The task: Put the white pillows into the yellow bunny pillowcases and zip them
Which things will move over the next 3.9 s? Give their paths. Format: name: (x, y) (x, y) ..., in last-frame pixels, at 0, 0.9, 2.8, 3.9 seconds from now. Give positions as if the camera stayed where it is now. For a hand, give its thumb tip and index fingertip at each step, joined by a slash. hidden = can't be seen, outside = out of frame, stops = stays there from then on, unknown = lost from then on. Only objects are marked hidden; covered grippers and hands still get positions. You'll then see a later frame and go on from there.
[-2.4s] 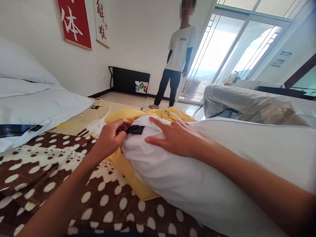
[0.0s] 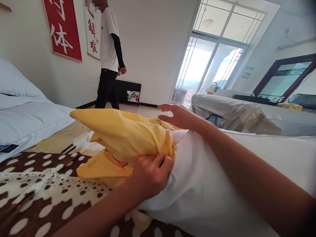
white pillow: (212, 181) (214, 181) (227, 190) (181, 150)
yellow bunny pillowcase: (126, 142) (124, 130) (134, 142) (131, 144)
left hand: (163, 163)/(166, 169) (147, 152)/(151, 155) (170, 158)/(171, 162) (118, 126)/(121, 123)
right hand: (159, 118)/(158, 110) (167, 109)/(176, 125) (191, 142)/(182, 142) (140, 104)/(144, 110)

